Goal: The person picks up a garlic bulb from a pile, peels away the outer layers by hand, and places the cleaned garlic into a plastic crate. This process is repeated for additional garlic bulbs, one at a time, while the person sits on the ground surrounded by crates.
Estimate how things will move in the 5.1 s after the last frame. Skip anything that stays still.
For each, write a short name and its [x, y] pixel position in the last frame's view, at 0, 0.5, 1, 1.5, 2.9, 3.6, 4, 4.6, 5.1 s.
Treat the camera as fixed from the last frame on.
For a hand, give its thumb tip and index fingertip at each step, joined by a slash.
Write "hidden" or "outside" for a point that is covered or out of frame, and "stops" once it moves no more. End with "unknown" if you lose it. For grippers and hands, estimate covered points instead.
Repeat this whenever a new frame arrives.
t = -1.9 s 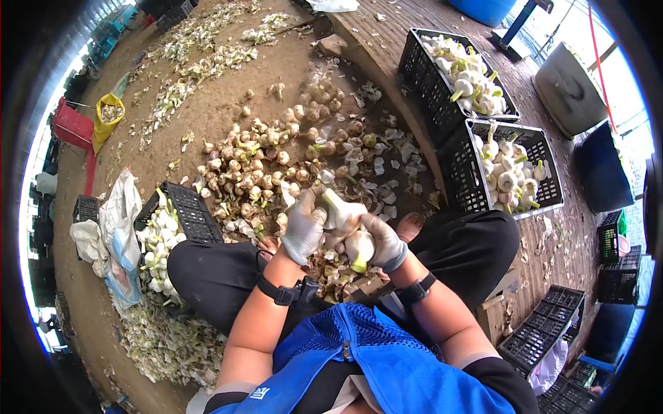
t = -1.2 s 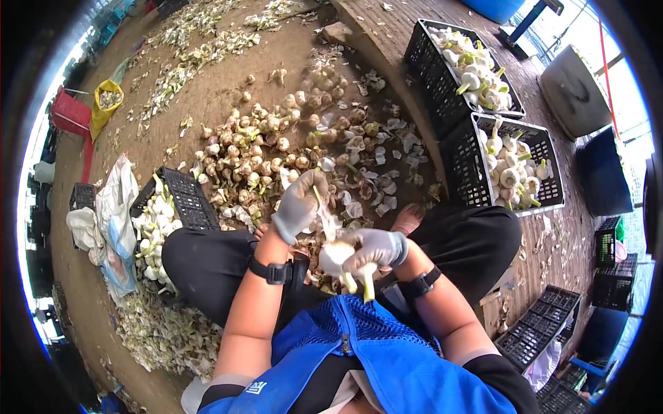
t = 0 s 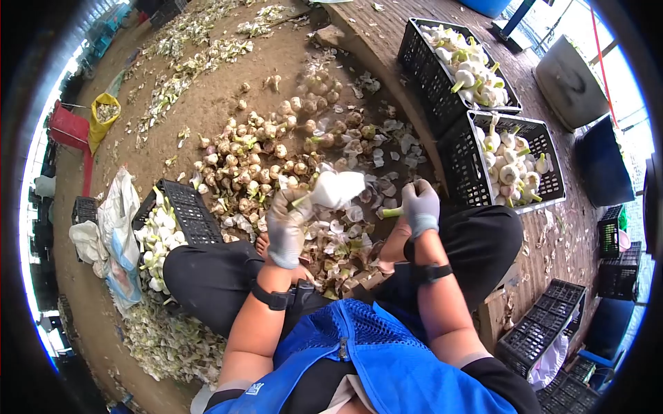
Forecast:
garlic bulb with loose skin: [327, 190] [337, 202] [316, 198] [336, 203] hidden hidden hidden hidden hidden
peeled white garlic bulb with green stem: [399, 211] [376, 241] [369, 234] hidden hidden hidden hidden hidden hidden
garlic bulb with green stem: hidden hidden hidden hidden hidden [286, 119] [327, 168] [399, 212] [420, 214]
left hand: [310, 204]/[309, 198] [321, 209]/[326, 206] [306, 208]/[318, 193] [322, 215]/[326, 200] [354, 249]/[358, 227] [336, 213]/[336, 198] [314, 180]/[297, 168] [381, 197]/[385, 172] [398, 224]/[403, 205]
right hand: [395, 185]/[397, 192] [386, 209]/[369, 210] [359, 226]/[368, 178] [355, 215]/[347, 196] [346, 182]/[344, 173] [289, 118]/[286, 112] [320, 179]/[329, 157] [396, 231]/[400, 210] [433, 217]/[427, 194]

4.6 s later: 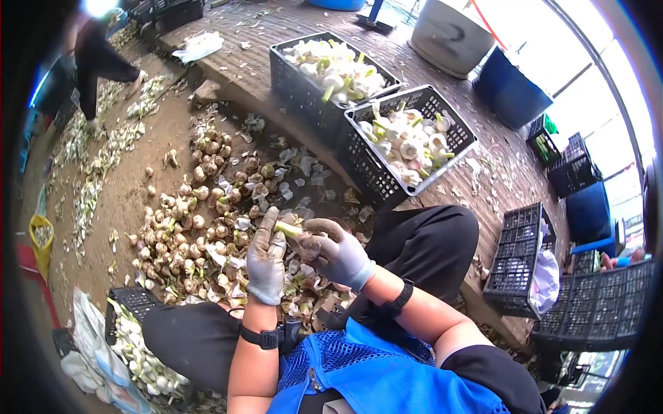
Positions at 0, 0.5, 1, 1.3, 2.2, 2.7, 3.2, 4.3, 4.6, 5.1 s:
garlic bulb with green stem: [304, 239] [326, 231] [294, 244] [293, 235] [280, 247] [300, 262] [267, 244] [266, 247] [242, 245] [256, 244]
left hand: [282, 233]/[276, 209] [309, 250]/[305, 231] [272, 237]/[267, 215] [267, 251]/[266, 229] [265, 252]/[261, 243] [237, 256]/[233, 241] [273, 264]/[265, 253] [260, 266]/[258, 260] [226, 259]/[226, 255] [252, 261]/[247, 261]
right hand: [311, 256]/[302, 238] [338, 228]/[327, 210] [293, 262]/[301, 241] [305, 235]/[296, 225] [292, 232]/[279, 235] [303, 232]/[269, 238] [284, 244]/[275, 230] [284, 245]/[293, 246] [292, 237]/[294, 229] [276, 247]/[282, 242]

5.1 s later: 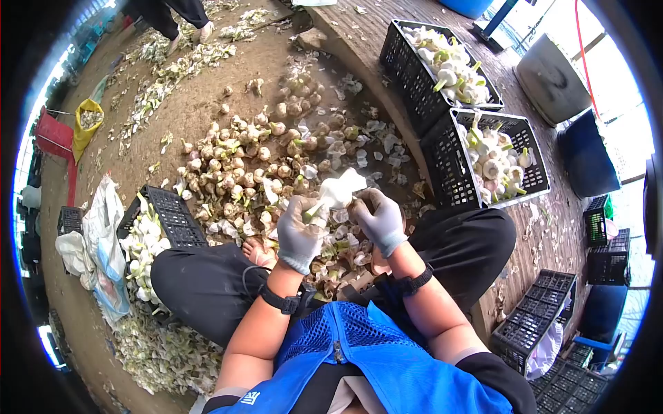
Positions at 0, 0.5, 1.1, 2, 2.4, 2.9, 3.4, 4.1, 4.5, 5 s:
garlic bulb with green stem: [334, 194] [324, 197] [350, 215] [334, 215] [334, 220] [335, 227] [343, 226] [346, 220] [356, 234] [345, 230]
garlic bulb with short stem: hidden hidden hidden hidden [230, 184] [237, 191] [332, 195] [342, 198] [347, 201] [340, 199]
left hand: [324, 209]/[318, 206] [298, 199]/[306, 196] [324, 214]/[327, 211] [242, 183]/[239, 175] [243, 189]/[231, 182] [252, 189]/[249, 188] [319, 191]/[327, 174] [319, 198]/[316, 169] [317, 213]/[338, 208] [320, 230]/[323, 196]
right hand: [352, 205]/[357, 203] [372, 197]/[378, 166] [402, 178]/[387, 184] [333, 207]/[331, 204] [330, 211]/[329, 206] [328, 217]/[326, 213] [349, 187]/[323, 190] [337, 212]/[349, 194] [354, 198]/[333, 203] [354, 198]/[332, 204]

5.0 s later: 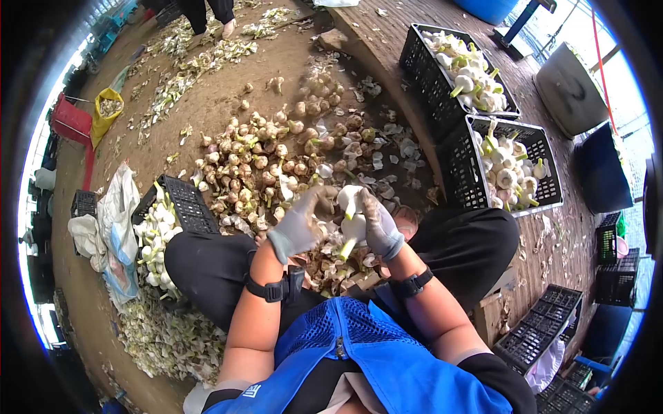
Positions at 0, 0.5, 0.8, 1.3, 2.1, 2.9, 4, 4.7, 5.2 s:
garlic bulb with green stem: [353, 230] [358, 233] [356, 238] [353, 239] [387, 208] [363, 234] [373, 219] [517, 171] hidden
garlic bulb with short stem: [350, 199] [341, 192] [340, 194] [329, 186] [331, 186] [341, 193] [334, 191] hidden hidden
left hand: [329, 228]/[334, 196] [336, 209]/[334, 205] [337, 211]/[335, 211] [310, 194]/[312, 192] [306, 198]/[312, 192] [323, 206]/[330, 197] [307, 204]/[320, 199] [365, 232]/[371, 213] [360, 238]/[364, 221]
right hand: [363, 199]/[342, 204] [359, 199]/[359, 205] [357, 201]/[360, 207] [342, 206]/[349, 206] [391, 183]/[401, 170] [353, 203]/[361, 200] [371, 195]/[369, 183] [527, 154]/[531, 156] [347, 155]/[343, 142]

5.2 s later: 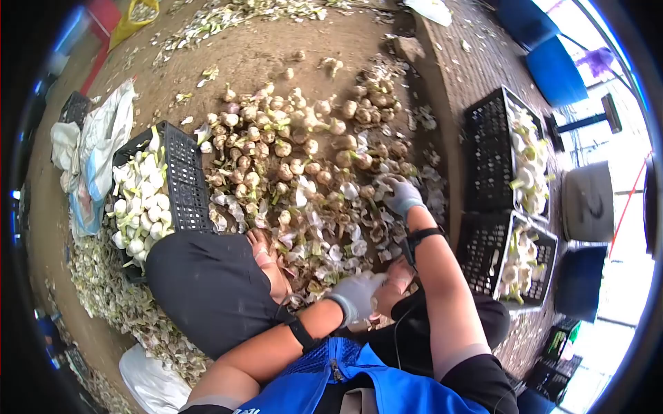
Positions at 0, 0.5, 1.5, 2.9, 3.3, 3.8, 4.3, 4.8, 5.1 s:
large garlic bulb with green stem: hidden [351, 105] [367, 356] [352, 372] [349, 298] [347, 294] [501, 292] hidden hidden
garlic bulb with long green stem: hidden hidden hidden hidden hidden hidden hidden [313, 190] [347, 203]
left hand: [375, 297]/[383, 279] [353, 262]/[353, 245] [324, 343]/[304, 290] [260, 272]/[258, 247] [342, 325]/[343, 313] [324, 308]/[328, 305] [475, 298]/[482, 278] [318, 200]/[318, 172] [342, 199]/[342, 192]
right hand: [385, 191]/[386, 174] [347, 120]/[342, 106] [359, 355]/[365, 371] [375, 375]/[328, 323] [376, 285]/[372, 258] [370, 291]/[366, 293] [325, 272]/[322, 260] [331, 302]/[329, 289] [344, 277]/[348, 259]

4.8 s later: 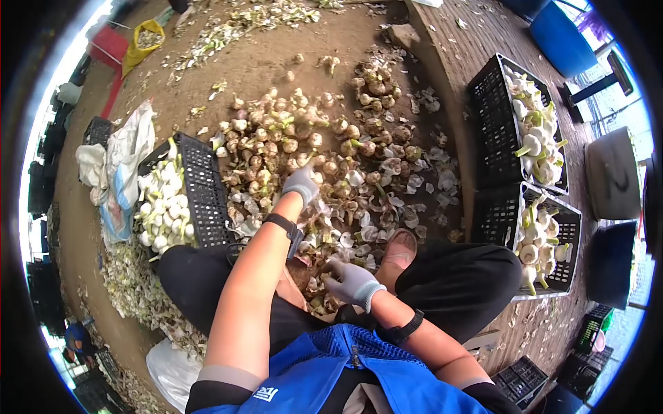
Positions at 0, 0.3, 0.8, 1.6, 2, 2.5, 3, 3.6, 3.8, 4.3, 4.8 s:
garlic bulb with long green stem: [314, 178] [351, 190] [356, 231] [368, 291] [363, 255] [349, 250] [344, 246] [343, 260] [332, 252] hidden hidden
left hand: [318, 187]/[317, 162] [346, 186]/[346, 179] [347, 216]/[352, 201] [325, 255]/[336, 250] [348, 276]/[357, 254] [340, 272]/[342, 261] [321, 264]/[319, 254] [315, 257]/[324, 254] [308, 251]/[320, 250] [347, 196]/[353, 179] [362, 188]/[371, 181]
right hand: [325, 280]/[327, 270] [339, 256]/[345, 240] [353, 249]/[366, 232] [392, 287]/[355, 235] [373, 245]/[374, 217] [362, 255]/[360, 234] [363, 254]/[371, 253] [380, 252]/[367, 256] [371, 249]/[372, 226] [335, 284]/[331, 275] [340, 273]/[336, 267]

